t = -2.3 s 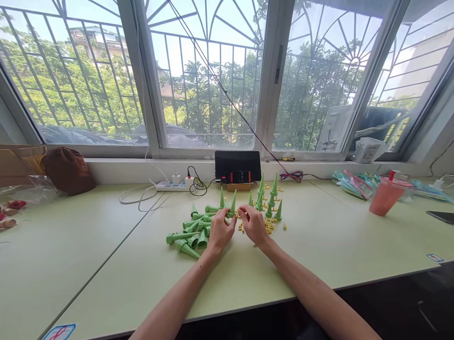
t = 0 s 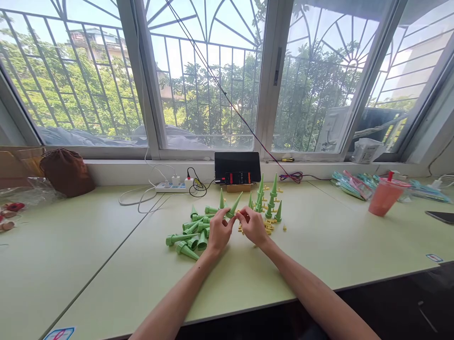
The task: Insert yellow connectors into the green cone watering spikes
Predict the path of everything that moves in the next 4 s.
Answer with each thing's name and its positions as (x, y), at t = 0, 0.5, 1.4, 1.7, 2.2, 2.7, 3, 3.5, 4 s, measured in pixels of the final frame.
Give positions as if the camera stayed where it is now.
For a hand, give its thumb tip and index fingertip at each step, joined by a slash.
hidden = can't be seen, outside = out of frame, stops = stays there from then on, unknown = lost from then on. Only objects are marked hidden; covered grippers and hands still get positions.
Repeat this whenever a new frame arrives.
green cone watering spike: (234, 207) (236, 208) (234, 213) (232, 215) stops

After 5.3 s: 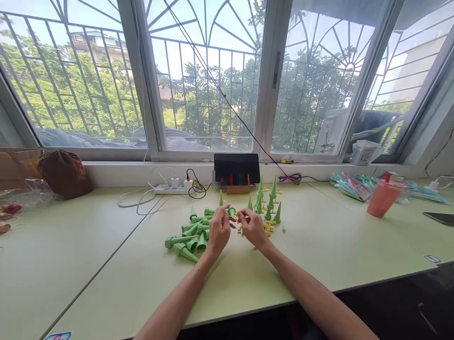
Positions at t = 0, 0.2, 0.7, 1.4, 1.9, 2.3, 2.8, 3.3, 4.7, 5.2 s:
green cone watering spike: (232, 213) (231, 214) (232, 219) (234, 223) (235, 226) (233, 224) (229, 222) (230, 222) (229, 217) (230, 215)
left hand: (228, 212)/(232, 206) (227, 209)/(229, 210) (231, 210)/(231, 221) (234, 212)/(234, 217) (236, 215)/(236, 213) (232, 211)/(233, 213) (229, 211)/(232, 213) (230, 211)/(233, 211) stops

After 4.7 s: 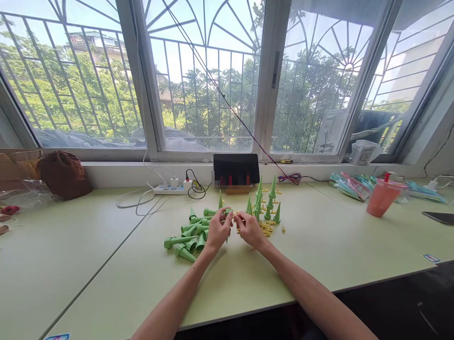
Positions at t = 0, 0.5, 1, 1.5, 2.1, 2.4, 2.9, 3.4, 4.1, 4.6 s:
right hand: (235, 216)/(237, 225) (236, 215)/(239, 226) (235, 214)/(237, 225) (232, 220)/(232, 215) (233, 219)/(232, 219) (232, 219)/(232, 219) (236, 215)/(238, 225) (240, 213)/(241, 225) (234, 218)/(233, 214) (235, 223)/(233, 219)

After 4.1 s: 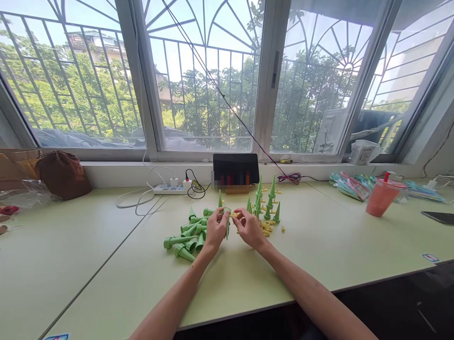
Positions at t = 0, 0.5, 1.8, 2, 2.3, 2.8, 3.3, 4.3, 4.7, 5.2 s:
right hand: (234, 218)/(233, 214) (234, 223)/(233, 219) (237, 223)/(238, 228) (234, 219)/(235, 225) (236, 213)/(237, 225) (237, 211)/(238, 225) (232, 218)/(231, 214) (236, 215)/(238, 223) (239, 212)/(244, 224) (236, 214)/(236, 219)

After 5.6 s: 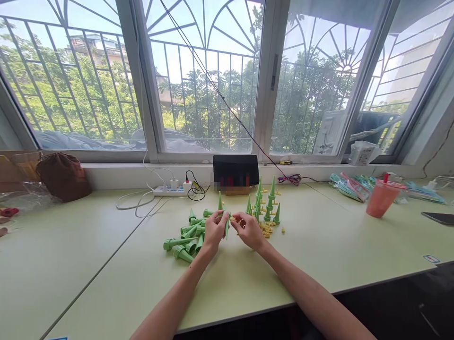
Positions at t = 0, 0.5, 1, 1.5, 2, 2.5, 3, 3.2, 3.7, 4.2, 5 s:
green cone watering spike: (228, 224) (228, 223) (228, 223) (230, 225) (232, 221) (233, 219) (230, 218) (231, 218) (234, 220) (236, 213) (237, 213)
left hand: (230, 212)/(229, 214) (230, 213)/(230, 215) (231, 213)/(231, 215) (234, 214)/(234, 213) (234, 213)/(232, 212) (227, 209)/(227, 227) (225, 209)/(232, 231) (227, 210)/(234, 230) (233, 214)/(237, 220) (237, 217)/(241, 214) (236, 218)/(236, 209)
right hand: (232, 222)/(231, 220) (233, 223)/(232, 224) (234, 221)/(236, 230) (237, 215)/(238, 228) (240, 212)/(241, 224) (240, 213)/(242, 224) (239, 215)/(240, 226) (240, 215)/(241, 226) (241, 212)/(242, 225) (243, 211)/(238, 219) (244, 209)/(245, 222)

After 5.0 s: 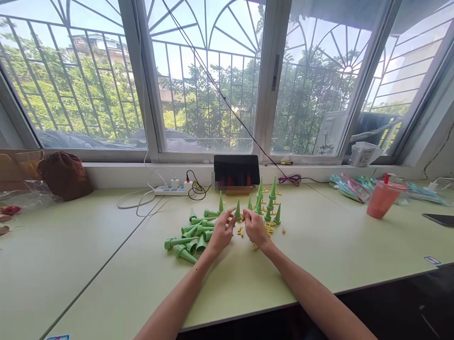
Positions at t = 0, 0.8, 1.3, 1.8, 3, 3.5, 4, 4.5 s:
green cone watering spike: (238, 212) (234, 218) (235, 219) (237, 224) (236, 214) (234, 212) (234, 213) (234, 217)
left hand: (236, 218)/(237, 209) (234, 213)/(238, 231) (234, 215)/(239, 231) (239, 218)/(237, 226) (241, 221)/(241, 215) (234, 213)/(235, 217) (233, 213)/(235, 220) (234, 214)/(236, 221)
right hand: (244, 209)/(246, 221) (241, 213)/(244, 225) (241, 213)/(244, 225) (242, 212)/(244, 224) (241, 210)/(244, 221) (238, 211)/(240, 223) (233, 219)/(239, 227) (232, 224)/(240, 231)

